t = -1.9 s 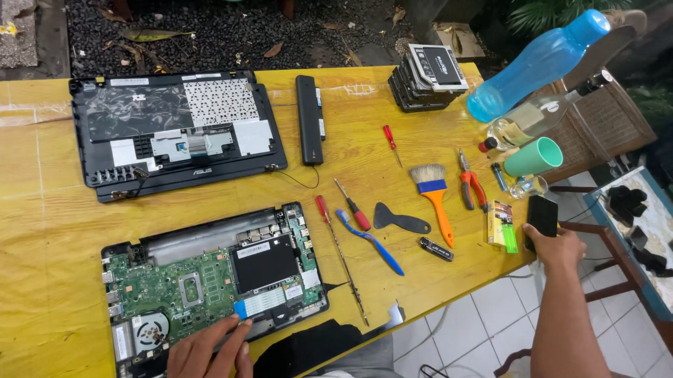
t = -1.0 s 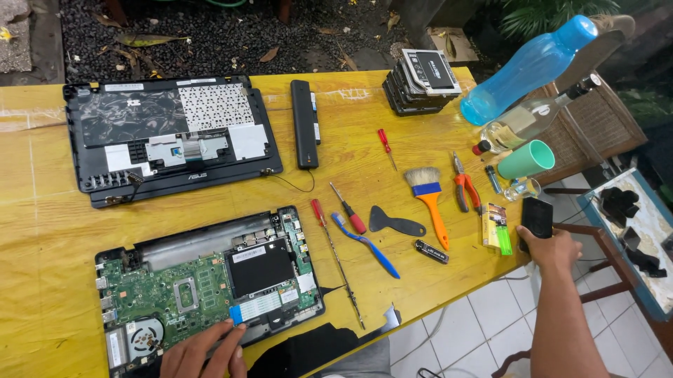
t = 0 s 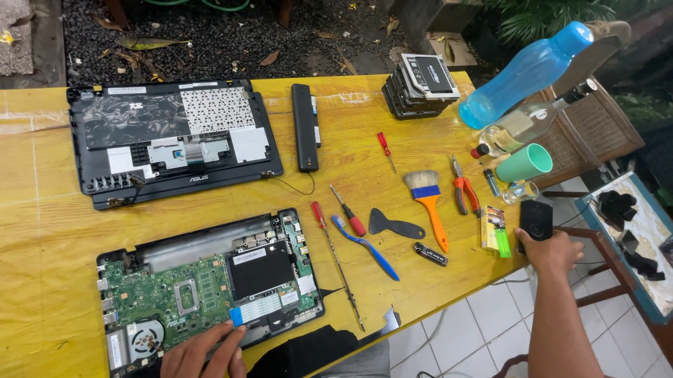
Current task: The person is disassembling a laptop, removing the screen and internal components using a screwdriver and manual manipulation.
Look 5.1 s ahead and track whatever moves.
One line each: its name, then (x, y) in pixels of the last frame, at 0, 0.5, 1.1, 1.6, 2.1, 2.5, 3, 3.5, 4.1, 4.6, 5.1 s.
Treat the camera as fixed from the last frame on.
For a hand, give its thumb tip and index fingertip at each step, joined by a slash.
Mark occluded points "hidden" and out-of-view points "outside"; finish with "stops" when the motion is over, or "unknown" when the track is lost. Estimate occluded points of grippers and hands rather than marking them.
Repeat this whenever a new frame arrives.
left hand: (241, 349)/(243, 327) (241, 347)/(247, 325) (244, 342)/(243, 321) (239, 339)/(231, 316) (236, 342)/(231, 320) (226, 350)/(235, 320) (238, 343)/(236, 326) (238, 340)/(237, 324) (236, 342)/(236, 324) (232, 340)/(233, 326) (232, 338)/(232, 327)
right hand: (517, 229)/(551, 237) (520, 229)/(548, 241) (466, 251)/(470, 237) (311, 309)/(300, 297) (310, 312)/(301, 298) (251, 336)/(246, 311) (251, 327)/(251, 306) (251, 326)/(247, 310) (253, 323)/(246, 308) (250, 328)/(242, 307) (252, 324)/(248, 304)

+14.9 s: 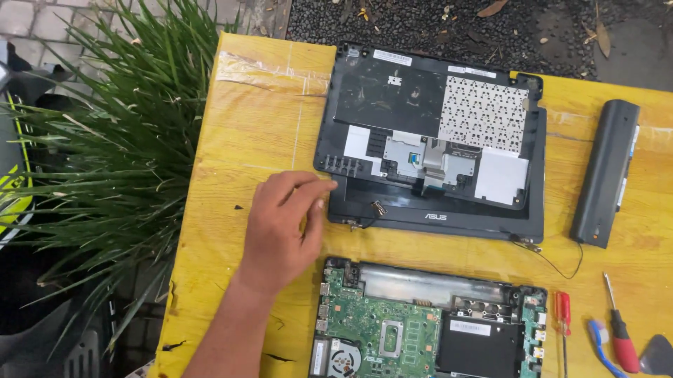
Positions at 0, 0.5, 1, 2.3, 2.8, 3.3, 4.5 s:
long screwdriver with red handle: (566, 341) (566, 341) (566, 341) (566, 341) (566, 341) (566, 341) (546, 350)
left hand: (318, 200)/(335, 187) (311, 185)/(325, 166) (313, 190)/(322, 181) (314, 187)/(318, 163) (318, 191)/(321, 164) (316, 192)/(321, 167) (307, 187)/(314, 171)

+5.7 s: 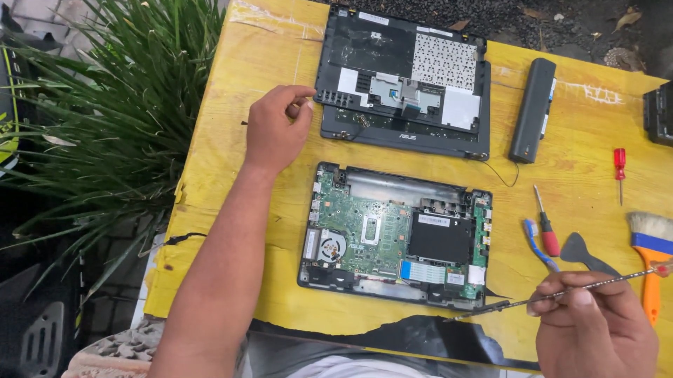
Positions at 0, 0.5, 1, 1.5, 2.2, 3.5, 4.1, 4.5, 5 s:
long screwdriver with red handle: (584, 289) (581, 297) (594, 301) (617, 307) (637, 322) (661, 340) (667, 367) (669, 369) outside
left hand: (307, 104)/(315, 94) (308, 104)/(316, 94) (307, 104)/(315, 94) (308, 104)/(315, 94) (318, 107)/(324, 100) (422, 296)/(424, 284) (555, 373)/(550, 356) (540, 359)/(539, 355) (490, 347)/(492, 344)
right hand: (576, 290)/(568, 284) (589, 296)/(581, 285) (607, 300)/(603, 290) (622, 306)/(618, 298) (632, 321)/(622, 308) (638, 336)/(633, 326) (639, 361)/(621, 341) (625, 365)/(610, 347) outside/(639, 369)

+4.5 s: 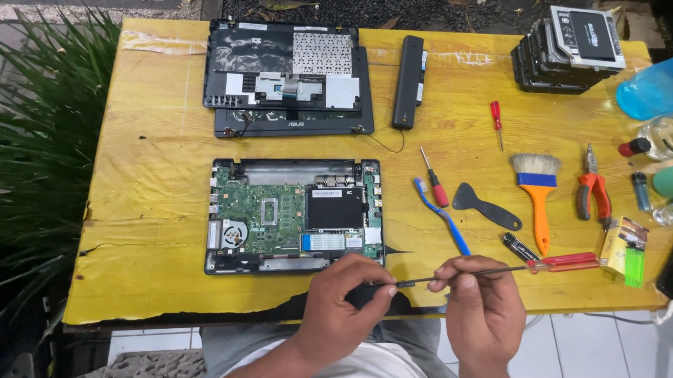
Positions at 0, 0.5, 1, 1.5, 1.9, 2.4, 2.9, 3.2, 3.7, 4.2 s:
long screwdriver with red handle: (492, 271) (496, 286) (486, 295) (517, 225) (445, 138) (434, 132) (409, 118) (411, 107) stops
left hand: (392, 286)/(392, 283) (354, 287)/(361, 285) (346, 282)/(353, 277) (340, 281)/(347, 258) (342, 299)/(351, 287) (343, 297)/(352, 287) (367, 156)/(369, 121) (410, 116)/(410, 108) (403, 114)/(412, 110) (407, 114)/(421, 99)
right hand: (468, 278)/(461, 267) (480, 289)/(476, 278) (452, 288)/(454, 285) (479, 218)/(476, 215) (425, 143)/(422, 143) (409, 141)/(408, 140) (382, 132)/(396, 137) (395, 133)/(398, 135) (389, 133)/(397, 132) (388, 135)/(394, 132)

